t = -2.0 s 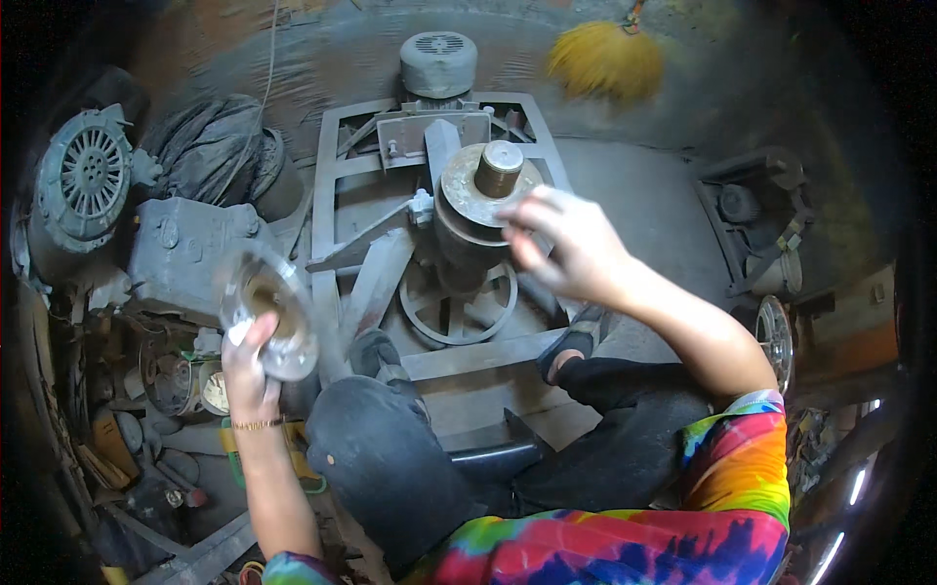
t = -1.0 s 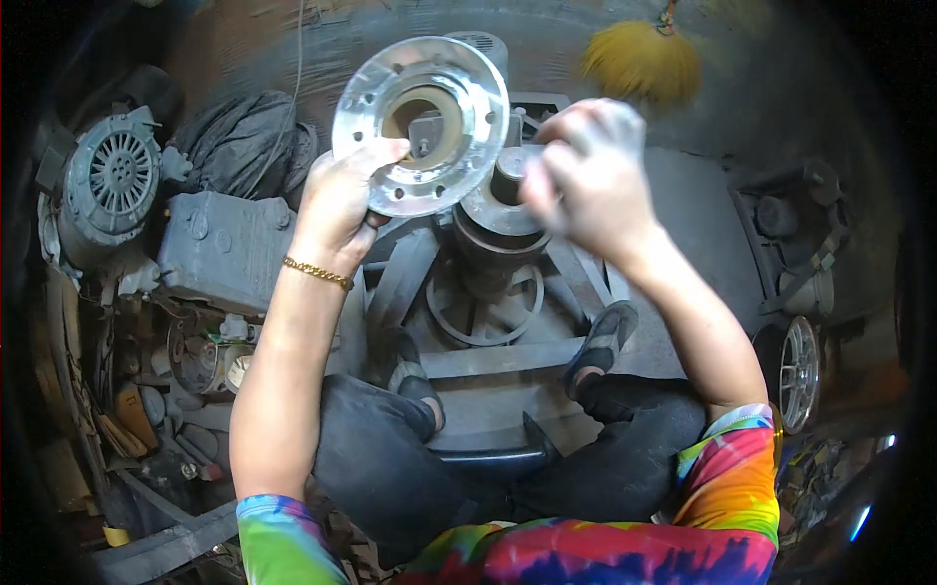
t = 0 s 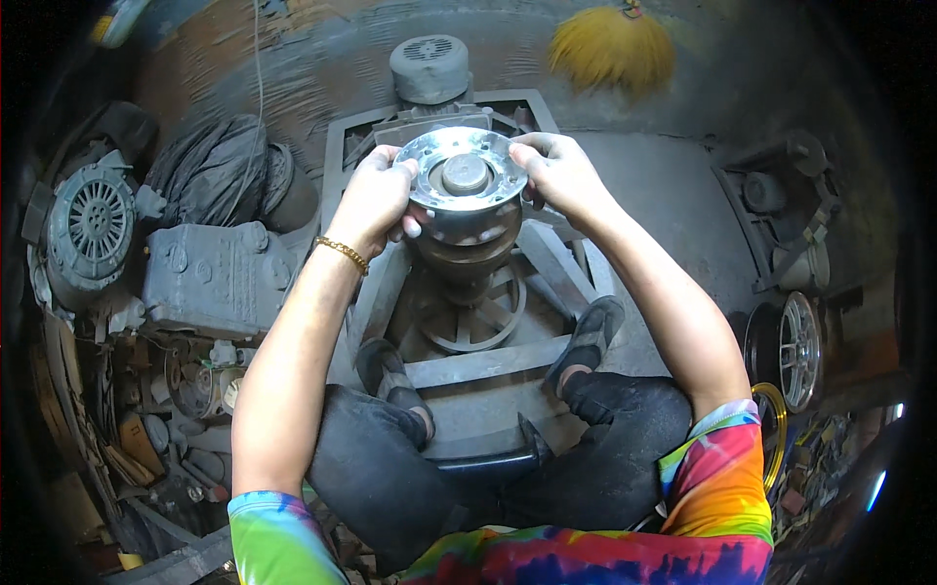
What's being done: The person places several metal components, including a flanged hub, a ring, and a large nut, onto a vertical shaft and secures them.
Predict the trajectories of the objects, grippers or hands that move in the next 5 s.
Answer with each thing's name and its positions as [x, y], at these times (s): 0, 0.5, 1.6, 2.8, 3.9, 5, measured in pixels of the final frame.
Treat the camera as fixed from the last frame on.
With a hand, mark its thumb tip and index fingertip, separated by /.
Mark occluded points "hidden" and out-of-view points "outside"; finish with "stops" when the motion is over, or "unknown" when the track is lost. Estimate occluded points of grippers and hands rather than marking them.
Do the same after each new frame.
shiny flanged ring with bolt holes: [461, 170] [463, 179] [463, 178] [492, 128] [467, 170] [470, 181]
left hand: [413, 160]/[417, 166] [422, 176]/[426, 187] [435, 177]/[428, 187] [290, 365]/[277, 351] [275, 345]/[261, 332] [286, 339]/[280, 334]
right hand: [513, 147]/[510, 153] [517, 157]/[514, 161] [494, 167]/[503, 178] [534, 124]/[532, 133] [511, 147]/[514, 168] [514, 139]/[518, 167]

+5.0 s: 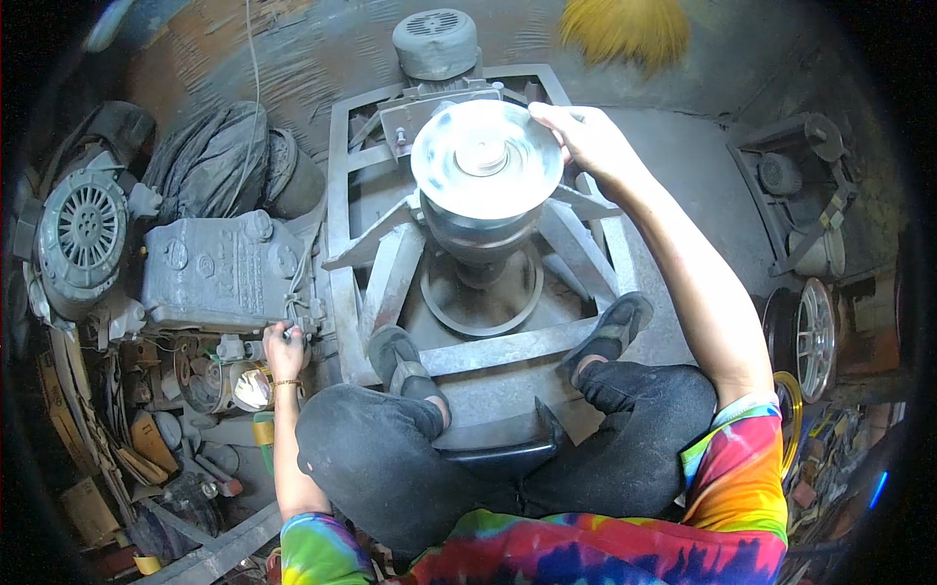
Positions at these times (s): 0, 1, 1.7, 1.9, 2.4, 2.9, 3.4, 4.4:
left hand: [294, 329]/[288, 325] [281, 174]/[280, 157] [420, 139]/[404, 134] [428, 144]/[416, 139] [433, 144]/[424, 141] stops
right hand: [534, 111]/[538, 142] [529, 121]/[528, 141] [524, 145]/[525, 155] [527, 142]/[529, 150] stops

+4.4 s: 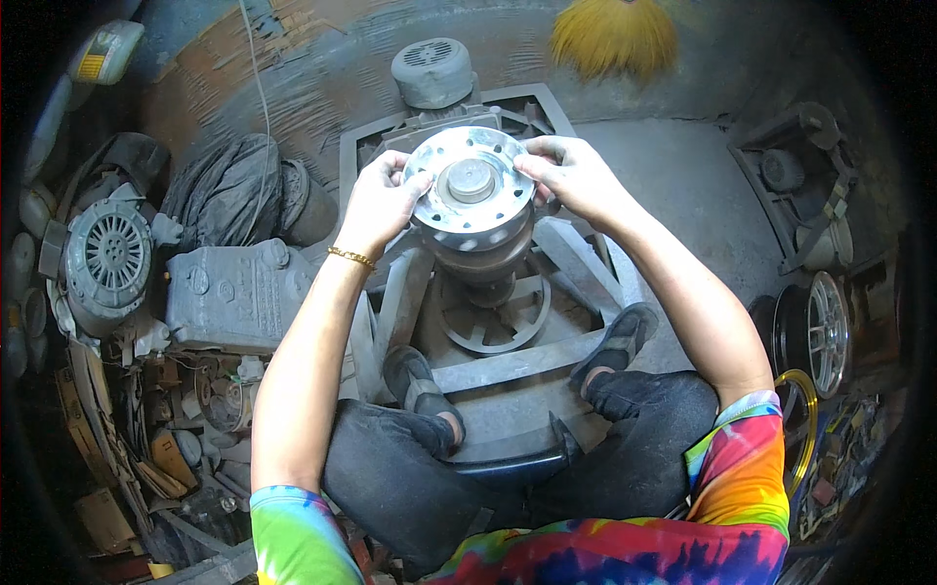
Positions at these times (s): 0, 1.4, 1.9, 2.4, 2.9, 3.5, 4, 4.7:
shiny flanged ring with bolt holes: [468, 178] [469, 179] [471, 177] [472, 179] [473, 178] [475, 178] [485, 166] [489, 130]
left hand: [432, 174]/[425, 169] [432, 177]/[422, 169] [435, 181]/[425, 174] [437, 181]/[425, 176] [429, 170]/[421, 180] [440, 175]/[435, 186] [444, 159]/[435, 174] [70, 195]/[53, 214]
right hand: [518, 162]/[518, 158] [525, 158]/[526, 163] [524, 162]/[527, 165] [523, 162]/[525, 164] [517, 152]/[520, 164] [514, 170]/[521, 183] [524, 148]/[534, 167] [548, 110]/[537, 116]

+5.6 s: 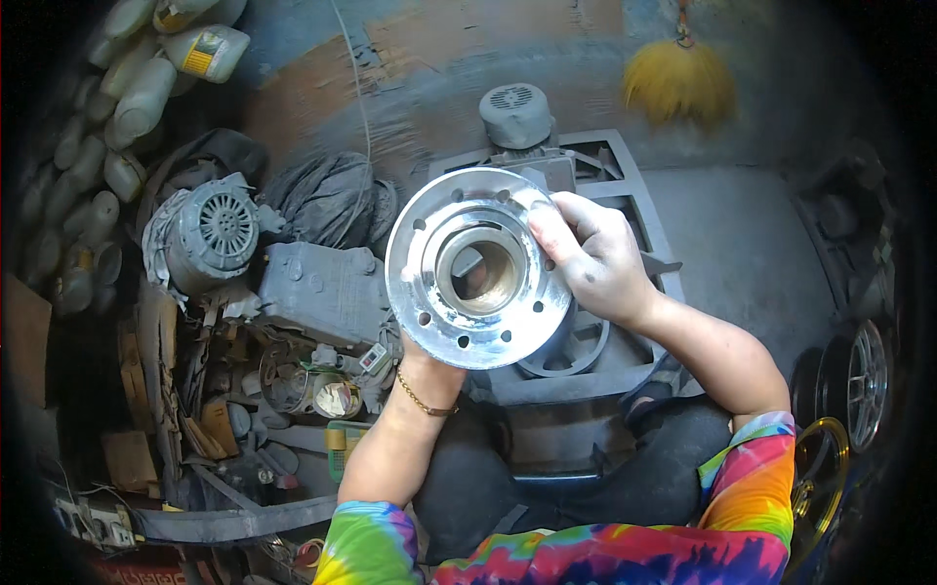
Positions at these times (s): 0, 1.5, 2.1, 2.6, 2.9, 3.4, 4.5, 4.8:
shiny flanged ring with bolt holes: [479, 268] [463, 287] [467, 281] [465, 285] [466, 285] [466, 283] [585, 133] [562, 150]
large steel hex nut: [482, 271] hidden hidden hidden hidden hidden hidden [534, 196]
right hand: [535, 221]/[530, 221] [519, 239]/[520, 245] [521, 236]/[521, 244] [517, 237]/[519, 246] [518, 238]/[521, 246] [518, 236]/[519, 245] [642, 130]/[629, 140] [611, 133]/[603, 149]

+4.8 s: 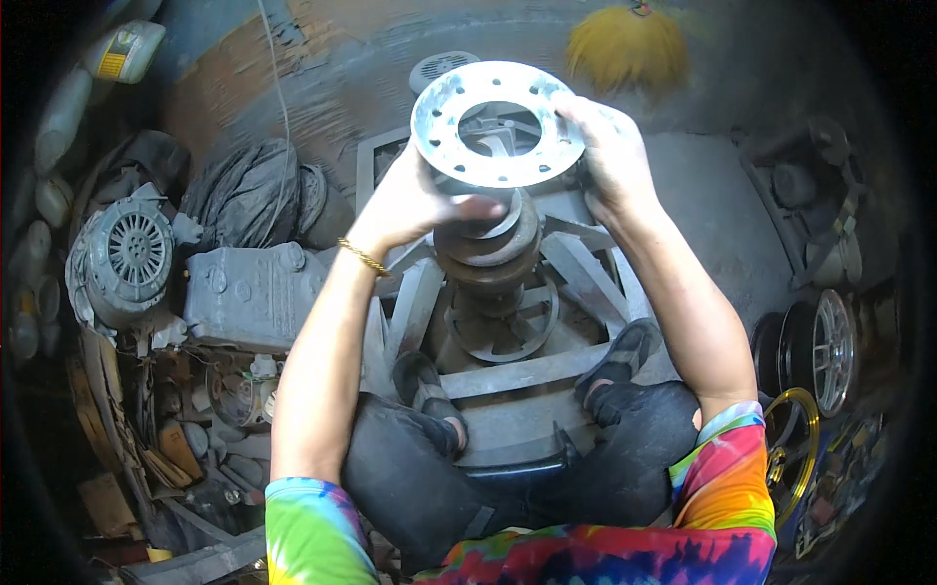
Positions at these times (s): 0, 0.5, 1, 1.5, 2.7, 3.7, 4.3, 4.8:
shiny flanged ring with bolt holes: [498, 124] [462, 155] [462, 155] [462, 153] [481, 204] stops
large steel hex nut: [466, 181] [471, 161] [471, 161] [470, 161] [492, 207] stops
left hand: [487, 214]/[460, 127] [424, 149]/[430, 153] [432, 155]/[434, 154] [430, 153]/[429, 155] [449, 184]/[436, 191] stops
right hand: [560, 103]/[549, 122] [513, 120]/[510, 138] [518, 119]/[503, 127] [482, 224]/[489, 156] [503, 245]/[514, 178] [505, 252]/[515, 180] [501, 250]/[509, 189] [502, 250]/[508, 193]

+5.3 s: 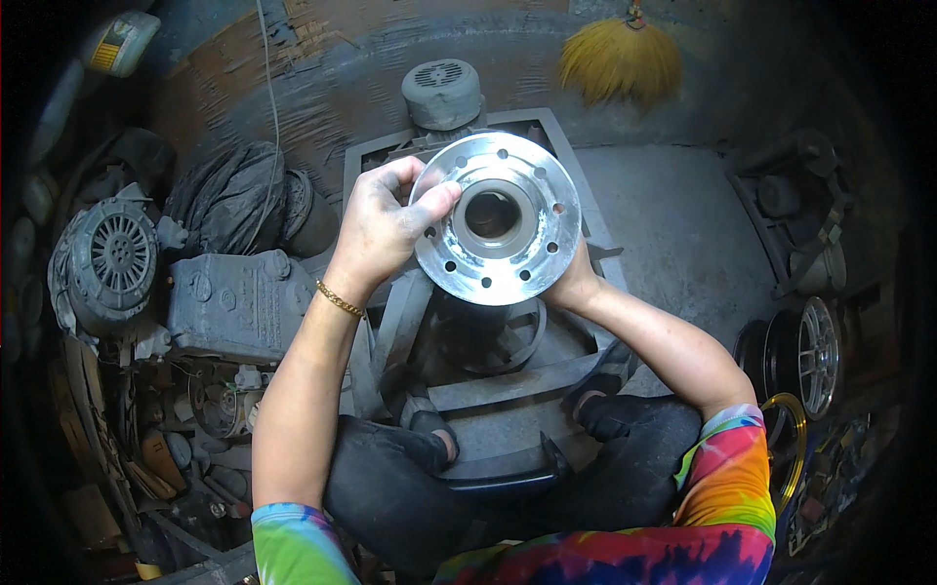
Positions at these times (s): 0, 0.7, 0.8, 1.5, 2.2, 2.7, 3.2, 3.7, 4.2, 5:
shiny flanged ring with bolt holes: [495, 218] [394, 141] [424, 166] [484, 212] stops
large steel hex nut: [492, 215] [533, 198] [537, 305] [548, 375] [445, 388] hidden hidden hidden hidden hidden
left hand: [458, 190]/[446, 197] [343, 145]/[356, 136] [371, 171]/[380, 164] [430, 183]/[411, 202] [494, 482]/[395, 310] unknown
right hand: [501, 259]/[505, 206] [525, 262]/[547, 170] [567, 348]/[545, 259] [566, 396]/[542, 366] [482, 434]/[487, 326] [580, 356]/[568, 317] [679, 426]/[679, 429] [715, 318]/[719, 320] [548, 180]/[547, 188] [517, 198]/[522, 208]

